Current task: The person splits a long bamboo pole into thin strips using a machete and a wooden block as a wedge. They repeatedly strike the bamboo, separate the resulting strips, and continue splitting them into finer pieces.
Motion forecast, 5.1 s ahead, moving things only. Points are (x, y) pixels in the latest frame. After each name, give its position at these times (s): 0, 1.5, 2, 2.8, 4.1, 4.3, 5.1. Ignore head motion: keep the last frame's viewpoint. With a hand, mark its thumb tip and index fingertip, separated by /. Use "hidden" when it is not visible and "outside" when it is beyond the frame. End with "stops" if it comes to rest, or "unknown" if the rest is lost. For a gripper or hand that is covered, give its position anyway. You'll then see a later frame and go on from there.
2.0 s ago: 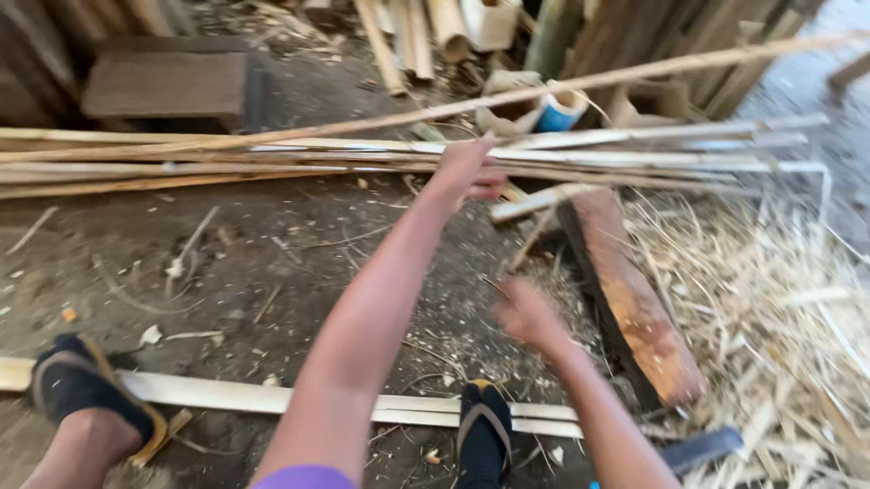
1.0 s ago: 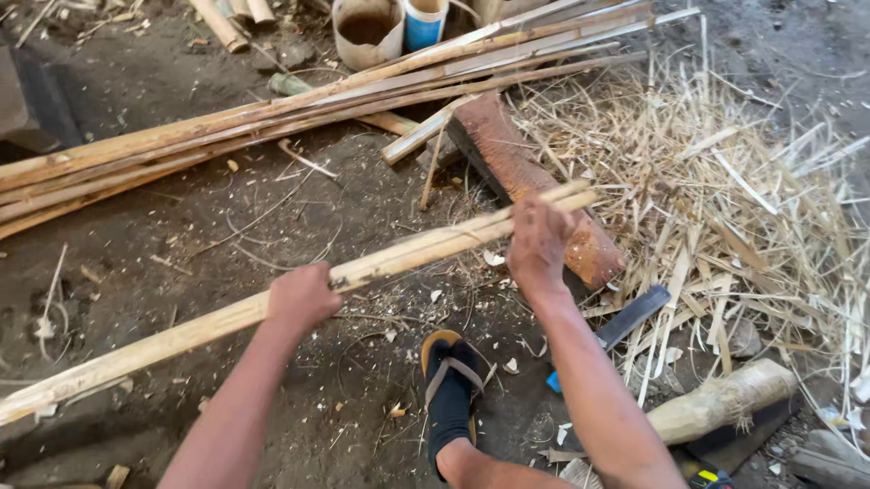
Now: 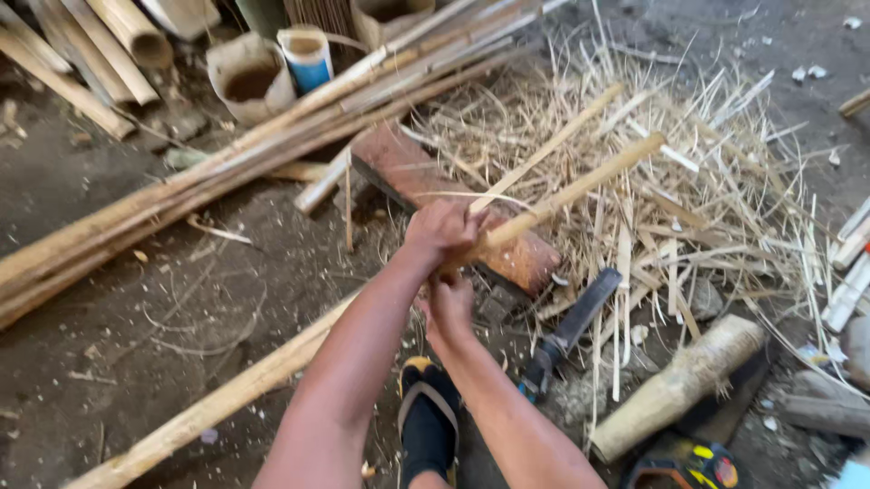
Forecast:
long pale bamboo strip: (347, 315) (451, 303) (483, 335) (391, 249) (386, 310) (363, 332) (402, 287)
long tan bamboo strip: (483, 202) (415, 168) (264, 89) (400, 231) (396, 257) (377, 292) (410, 271)
left hand: (458, 192)/(443, 211) (418, 183)/(398, 203) (285, 48)/(284, 97) (366, 275)/(348, 288) (241, 425)/(211, 370) (217, 440)/(213, 409) (392, 279)/(384, 293)
right hand: (434, 279)/(431, 276) (511, 266)/(489, 285) (525, 294)/(515, 309) (516, 181)/(489, 197) (383, 332)/(380, 335) (347, 334)/(349, 334) (411, 267)/(405, 268)

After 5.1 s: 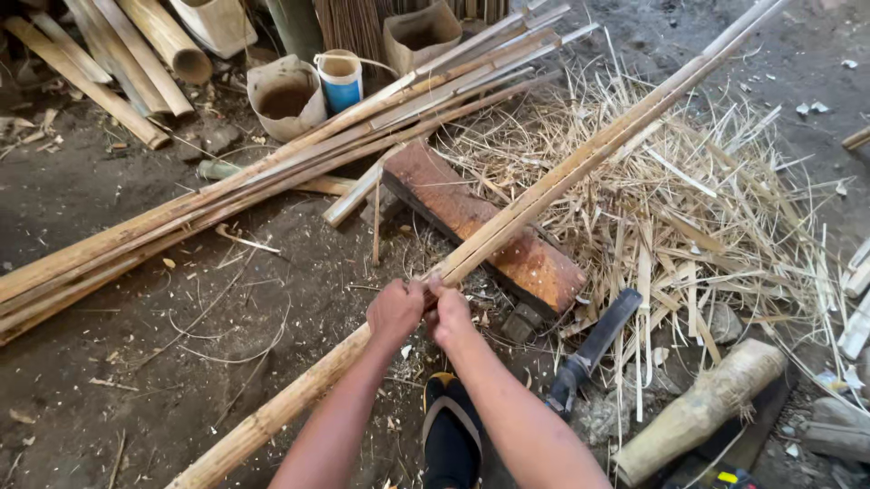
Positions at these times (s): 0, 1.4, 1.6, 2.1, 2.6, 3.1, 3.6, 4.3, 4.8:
long pale bamboo strip: (432, 285) (410, 280) (419, 271) (410, 277) (446, 275) (474, 302) (456, 234) (326, 334) (272, 368)
long tan bamboo strip: (435, 272) (408, 251) (384, 252) (374, 266) (399, 263) (273, 195) (331, 211) (124, 325) (196, 223)
left hand: (418, 279)/(408, 292) (387, 237)/(381, 262) (374, 290)/(354, 280) (347, 343)/(302, 340) (403, 270)/(384, 297) (274, 193)/(250, 210) (271, 243)/(233, 269) outside (122, 488)/(78, 446)
right hand: (435, 268)/(428, 269) (450, 261)/(427, 261) (437, 255)/(414, 259) (411, 263)/(406, 271) (470, 262)/(443, 284) (488, 302)/(455, 321) (381, 289)/(377, 299) (223, 246)/(211, 249) (142, 348)/(155, 349)

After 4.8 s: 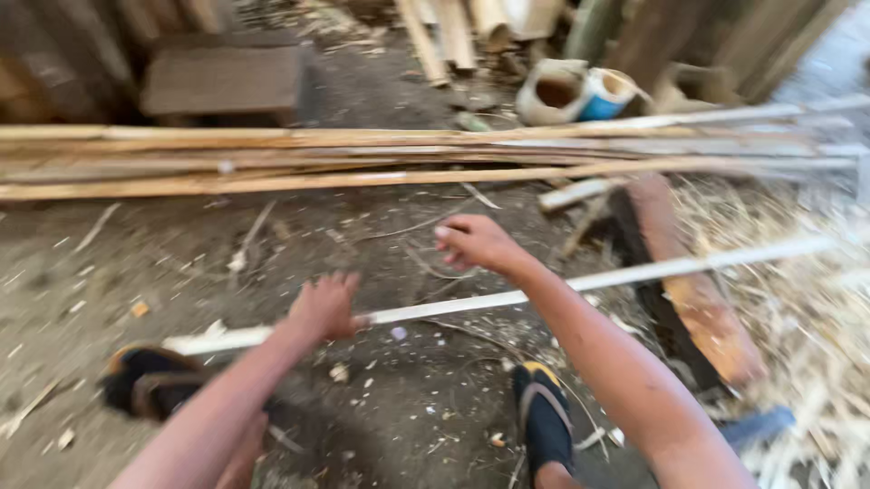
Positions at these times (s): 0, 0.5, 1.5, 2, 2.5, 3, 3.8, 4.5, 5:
long pale bamboo strip: (510, 297) (652, 273) (635, 276) (641, 269) (696, 276) (624, 268) (619, 236) (656, 219) (638, 223)
reddish wooden block: (687, 283) (686, 244) (624, 243) (616, 237) stops
machete with blue-tipped handle: (815, 433) (815, 433) (815, 433) (773, 438) (828, 367) (531, 280) (555, 267) (563, 253) (533, 242)
left hand: (368, 317)/(352, 272) (533, 306)/(516, 304) (624, 290)/(620, 265) (725, 444)/(734, 424) (521, 324)/(516, 307) (411, 299)/(399, 283) (435, 242)/(440, 247) (496, 226)/(498, 210) (614, 226)/(617, 203)
right hand: (444, 231)/(441, 237) (717, 324)/(769, 328) (675, 323)/(703, 321) (696, 437)/(725, 450) (712, 369)/(710, 350) (506, 311)/(506, 312) (526, 307)/(526, 309) (533, 285)/(532, 290) (510, 282)/(513, 284)

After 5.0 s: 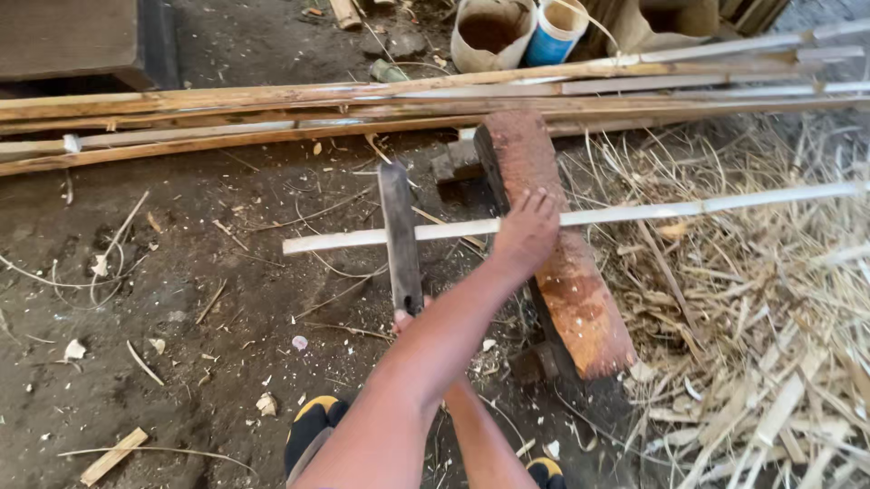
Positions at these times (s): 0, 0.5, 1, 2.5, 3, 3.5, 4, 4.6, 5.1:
long pale bamboo strip: (591, 216) (584, 218) (576, 222) (572, 215) (588, 219) (586, 221) (575, 225) stops
machete with blue-tipped handle: (405, 278) (460, 249) (436, 251) (306, 263) (442, 259) (407, 261) (247, 305) (496, 247) (347, 258)
left hand: (551, 227)/(558, 195) (577, 222)/(576, 208) (573, 221)/(575, 208) (570, 213)/(575, 218) (572, 217)/(575, 226) (566, 218)/(573, 228) (571, 215)/(577, 231) (572, 220)/(575, 224) (584, 213)/(588, 233)
right hand: (402, 312)/(411, 312) (437, 300)/(439, 304) (385, 296)/(389, 295) (317, 293)/(324, 295) (435, 307)/(437, 304) (411, 302)/(413, 300) (262, 332)/(278, 331) (465, 288)/(466, 292) (336, 287)/(338, 291)

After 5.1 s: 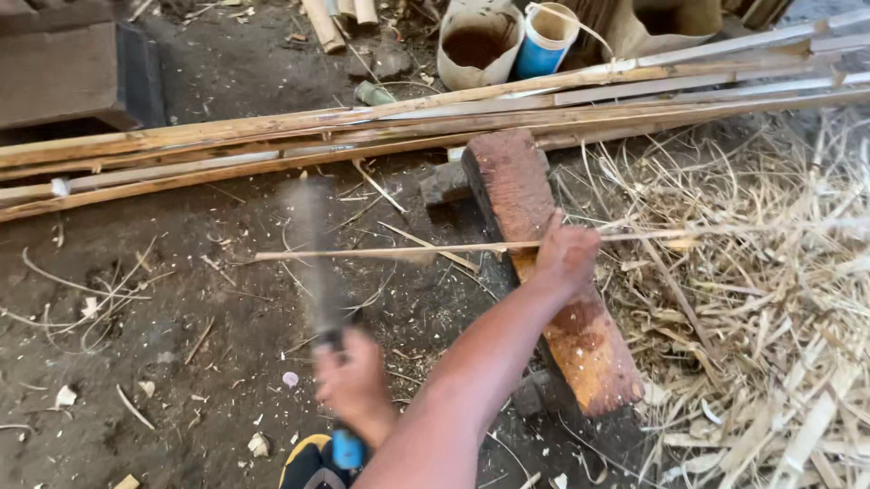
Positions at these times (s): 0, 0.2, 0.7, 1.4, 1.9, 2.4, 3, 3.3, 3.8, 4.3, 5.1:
long pale bamboo strip: (585, 240) (579, 224) (573, 219) (576, 219) (577, 210) (569, 221) (567, 219) (563, 218) (598, 207) (664, 279) (730, 359)
machete with blue-tipped handle: (326, 312) (268, 340) (479, 281) (392, 316) (326, 313) (447, 282) (376, 305) (293, 329) (332, 326) (636, 472) (606, 469)
left hand: (590, 230)/(596, 252) (579, 228)/(585, 236) (580, 222)/(583, 218) (578, 224)/(579, 224) (578, 221)/(583, 224) (573, 227)/(582, 231) (572, 221)/(575, 235) (577, 215)/(577, 231) (601, 222)/(601, 211) (343, 340)/(324, 295) (459, 387)/(448, 380)
right hand: (321, 339)/(324, 343) (288, 385)/(296, 377) (450, 345)/(450, 347) (407, 359)/(411, 357) (334, 363)/(338, 365) (443, 333)/(450, 320) (388, 352)/(393, 350) (309, 359)/(314, 364) (340, 396)/(353, 398) outside outside

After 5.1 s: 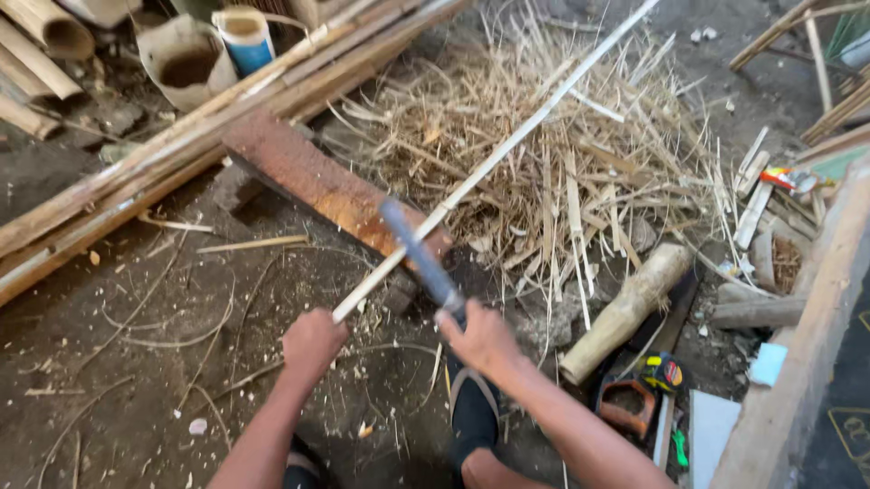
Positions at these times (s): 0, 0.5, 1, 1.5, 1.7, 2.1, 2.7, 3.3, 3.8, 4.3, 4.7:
long pale bamboo strip: (469, 183) (452, 198) (453, 206) (450, 191) (458, 189) (464, 183) (442, 210) (423, 234) (406, 243) (385, 248) (377, 254)
machete with blue-tipped handle: (442, 288) (434, 295) (456, 269) (459, 258) (401, 328) (393, 331) (450, 265) (408, 312) (400, 311) (459, 251) (469, 236)
left hand: (336, 321)/(328, 325) (312, 343)/(306, 348) (307, 344)/(299, 350) (319, 336)/(302, 340) (307, 334)/(300, 336) (287, 352)/(285, 357) (324, 331)/(317, 335) (281, 361)/(273, 368) (309, 337)/(300, 348) (281, 358)/(274, 367) (258, 369)/(253, 370)
right hand: (447, 319)/(470, 320) (449, 323)/(467, 314) (446, 301)/(470, 306) (458, 293)/(482, 283) (429, 316)/(452, 301) (428, 344)/(443, 320) (448, 308)/(467, 292) (425, 325)/(446, 313) (432, 320)/(447, 308) (448, 298)/(469, 294) (465, 273)/(488, 263)

